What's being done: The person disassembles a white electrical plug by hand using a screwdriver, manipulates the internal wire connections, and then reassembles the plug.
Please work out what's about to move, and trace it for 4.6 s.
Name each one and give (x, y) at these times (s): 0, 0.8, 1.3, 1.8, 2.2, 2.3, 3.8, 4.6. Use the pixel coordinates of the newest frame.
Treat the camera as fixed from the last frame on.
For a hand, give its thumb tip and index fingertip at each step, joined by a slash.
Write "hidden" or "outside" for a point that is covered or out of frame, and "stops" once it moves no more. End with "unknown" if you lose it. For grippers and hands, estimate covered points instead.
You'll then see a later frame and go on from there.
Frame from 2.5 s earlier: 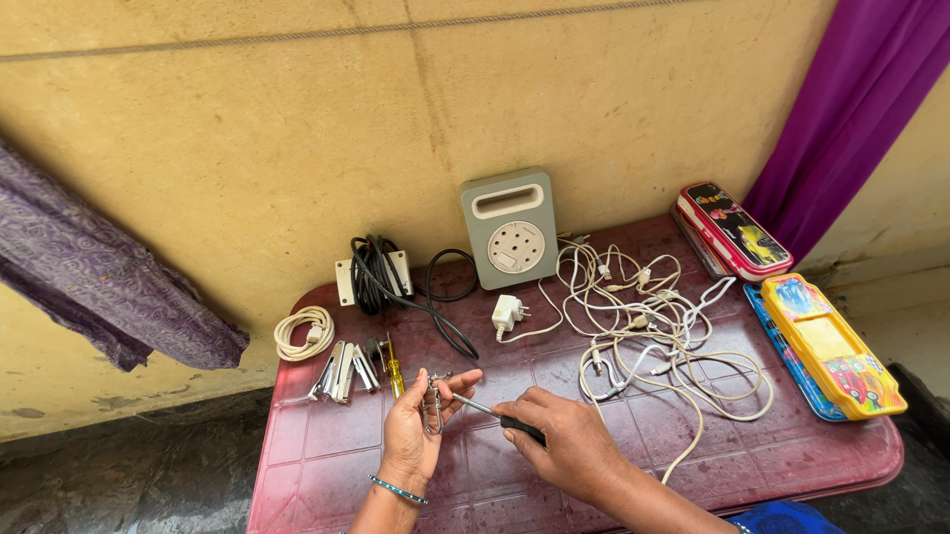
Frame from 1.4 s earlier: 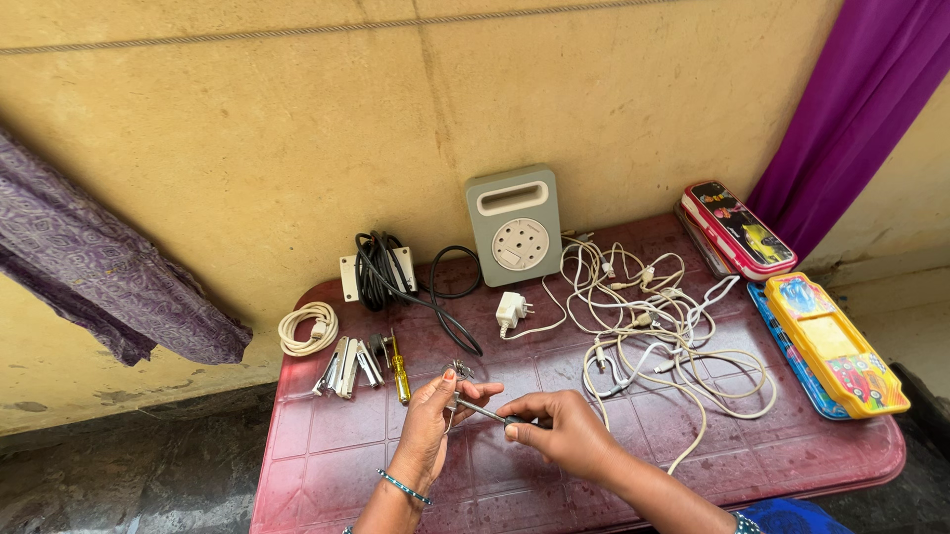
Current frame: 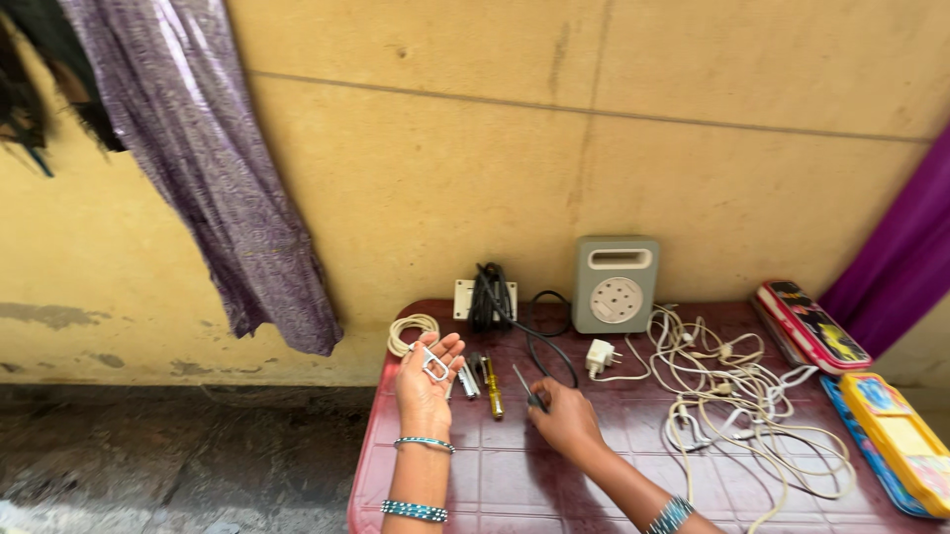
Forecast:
small silver padlock with keys: (433, 365) (442, 363) (452, 364) (491, 366) (530, 384) (537, 387) (560, 408) (561, 410)
black-handled screwdriver: (533, 396) (511, 370) stops
yellow tester screwdriver: (491, 386) (491, 386) (498, 410) (621, 421) (615, 434) (603, 438) (606, 443) (598, 453)
left hand: (417, 342)/(432, 336) (432, 341)/(442, 335) (433, 340)/(452, 335) (470, 346)/(504, 341) (512, 367)/(542, 359) (518, 370)/(547, 361) (543, 391)/(570, 383) (544, 396)/(570, 388)
right hand: (532, 410)/(536, 392) (488, 388)/(510, 383) (502, 414)/(517, 425) (640, 456)/(611, 413) (621, 438)/(596, 421) (610, 451)/(595, 424) (602, 447)/(590, 421) (599, 466)/(589, 437)

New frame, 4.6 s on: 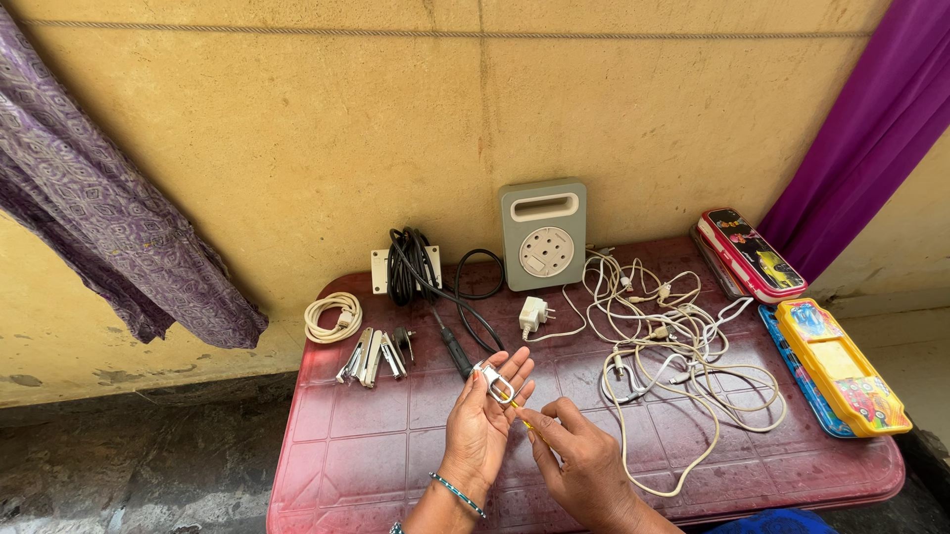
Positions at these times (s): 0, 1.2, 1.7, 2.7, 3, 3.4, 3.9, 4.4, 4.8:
small silver padlock with keys: (494, 381) (498, 383) (499, 384) (487, 390) (458, 389) (485, 398) (482, 399) (499, 400) (474, 381)
yellow tester screwdriver: (530, 426) (550, 421) (549, 423) (522, 426) (541, 414) (534, 418) (534, 416) (538, 426) (546, 419)
left hand: (474, 369)/(504, 355) (476, 371)/(505, 354) (477, 371)/(504, 355) (464, 357)/(509, 372) (449, 353)/(476, 378) (478, 363)/(510, 390) (479, 364)/(506, 392) (500, 372)/(530, 404) (465, 356)/(500, 375)
right hand: (534, 437)/(521, 409) (536, 425)/(533, 407) (548, 415)/(537, 409) (517, 441)/(510, 419) (538, 431)/(528, 401) (543, 435)/(526, 406) (549, 431)/(529, 405) (535, 441)/(530, 413) (538, 430)/(527, 411)

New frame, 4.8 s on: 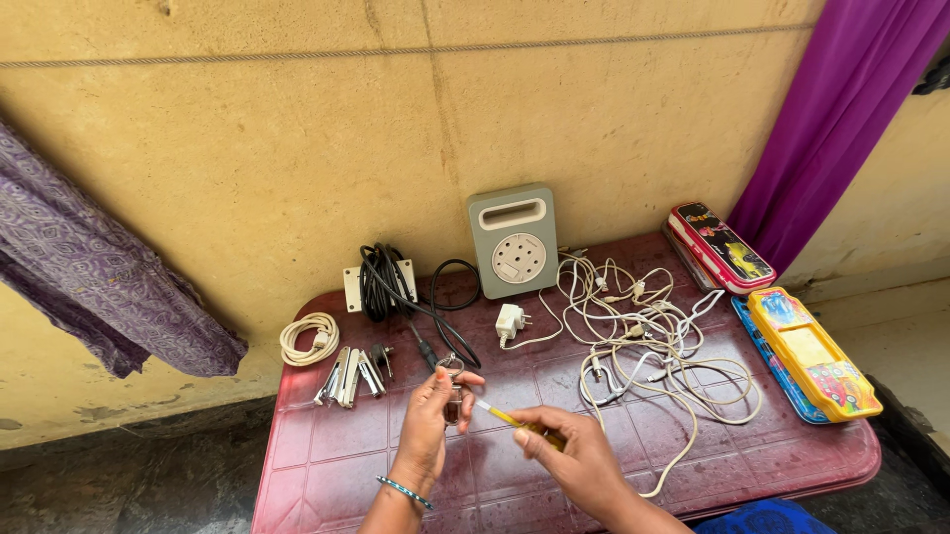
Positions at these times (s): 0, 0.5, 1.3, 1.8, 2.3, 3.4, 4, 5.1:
small silver padlock with keys: (453, 392) (470, 406) (474, 409) (490, 407) (463, 387) (491, 398) (499, 399) (498, 405)
yellow tester screwdriver: (524, 426) (519, 422) (519, 425) (527, 414) (523, 425) (529, 418) (545, 404) (558, 390)
left hand: (442, 367)/(479, 384) (454, 374)/(500, 403) (459, 379)/(503, 407) (491, 389)/(522, 403) (454, 372)/(488, 371) (482, 382)/(519, 388) (482, 388)/(515, 372) (495, 393)/(503, 412)
right hand: (516, 437)/(506, 419) (522, 437)/(509, 408) (523, 439)/(510, 410) (530, 417)/(515, 404) (514, 431)/(503, 418) (526, 418)/(513, 403) (522, 419)/(526, 416) (541, 397)/(539, 397)

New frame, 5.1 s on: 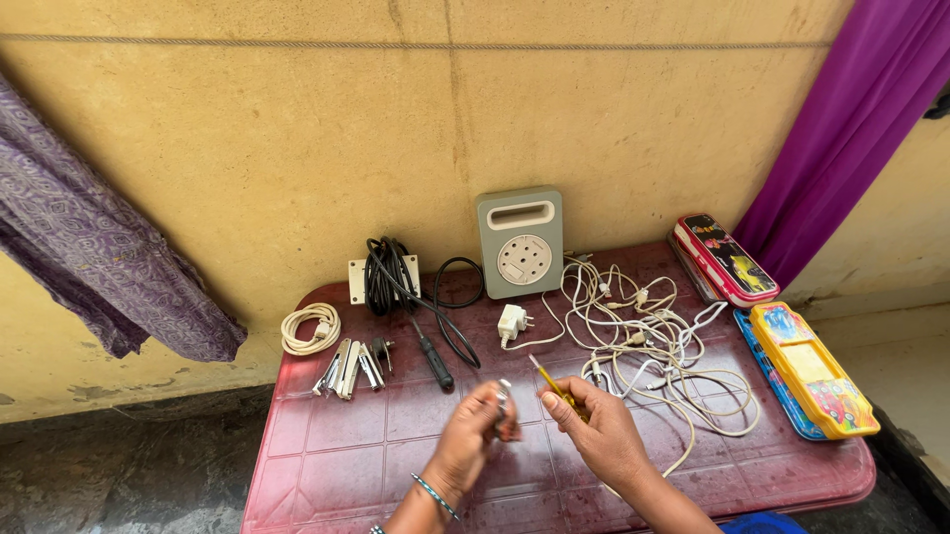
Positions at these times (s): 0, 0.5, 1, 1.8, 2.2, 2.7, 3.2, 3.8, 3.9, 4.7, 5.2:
small silver padlock with keys: (500, 405) (458, 395) (485, 408) (490, 419) (484, 412) (456, 385) (486, 403) (466, 391) (463, 388) (466, 399) (475, 409)
yellow tester screwdriver: (561, 393) (550, 416) (528, 428) (533, 437) (523, 442) (537, 401) (538, 417) (533, 423) (529, 426) (517, 441) (519, 442)
left hand: (498, 392)/(505, 412) (455, 364)/(462, 391) (482, 373)/(488, 408) (497, 388)/(482, 417) (490, 385)/(478, 415) (447, 361)/(466, 385) (466, 372)/(500, 414) (443, 364)/(484, 394) (441, 364)/(480, 387) (446, 373)/(474, 389) (462, 379)/(488, 385)
right hand: (545, 399)/(541, 399) (541, 430)/(536, 405) (539, 441)/(522, 425) (530, 448)/(522, 430) (513, 460)/(502, 436) (545, 411)/(528, 388) (532, 431)/(522, 399) (532, 438)/(522, 408) (529, 444)/(519, 413) (515, 456)/(506, 425) (519, 458)/(506, 423)

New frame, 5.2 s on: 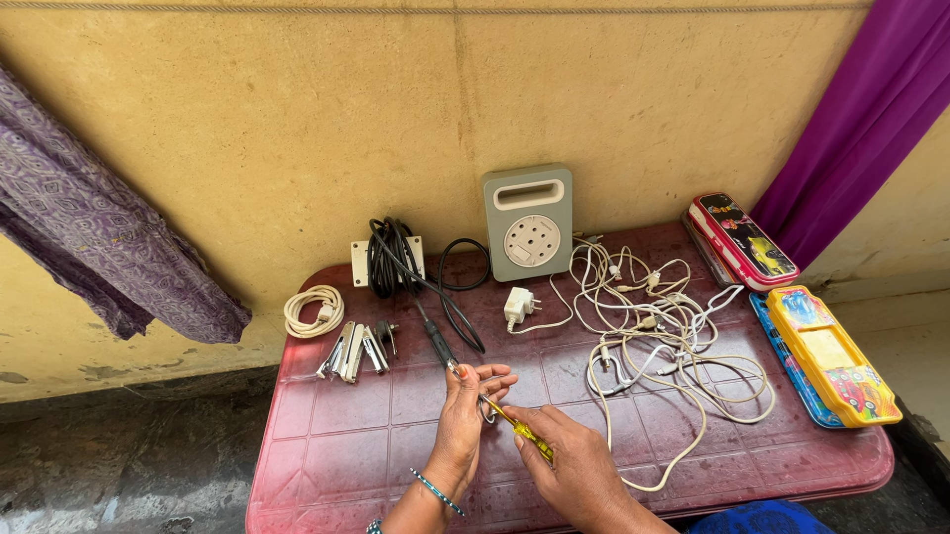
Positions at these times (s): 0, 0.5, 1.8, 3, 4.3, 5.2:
small silver padlock with keys: (475, 393) (481, 393) (516, 355) (648, 308) (584, 347) (585, 361)
yellow tester screwdriver: (520, 427) (506, 417) (561, 368) (687, 341) (696, 357) (681, 395)
left hand: (462, 363)/(489, 368) (472, 368)/(498, 374) (505, 360)/(513, 334) (621, 297)/(629, 313) (560, 313)/(583, 318) (567, 311)/(580, 328)
right hand: (520, 444)/(506, 408) (526, 453)/(510, 417) (570, 374)/(550, 354) (700, 330)/(669, 319) (684, 371)/(677, 343) (693, 416)/(688, 391)

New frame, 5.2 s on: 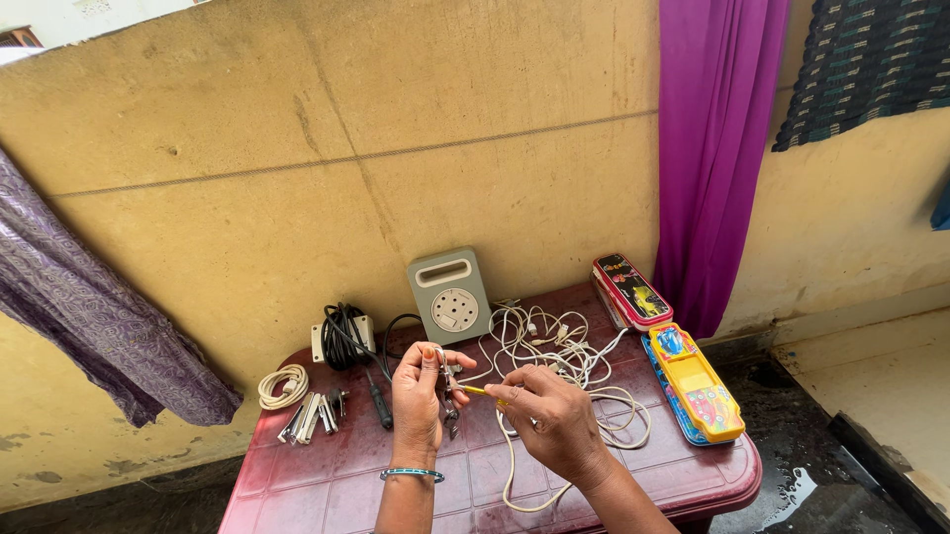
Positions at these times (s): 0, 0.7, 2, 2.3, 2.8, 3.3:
left hand: (430, 345)/(443, 357) (449, 353)/(468, 364) (438, 356)/(457, 364) (426, 354)/(451, 346) (444, 357)/(466, 349) (444, 357)/(465, 350)

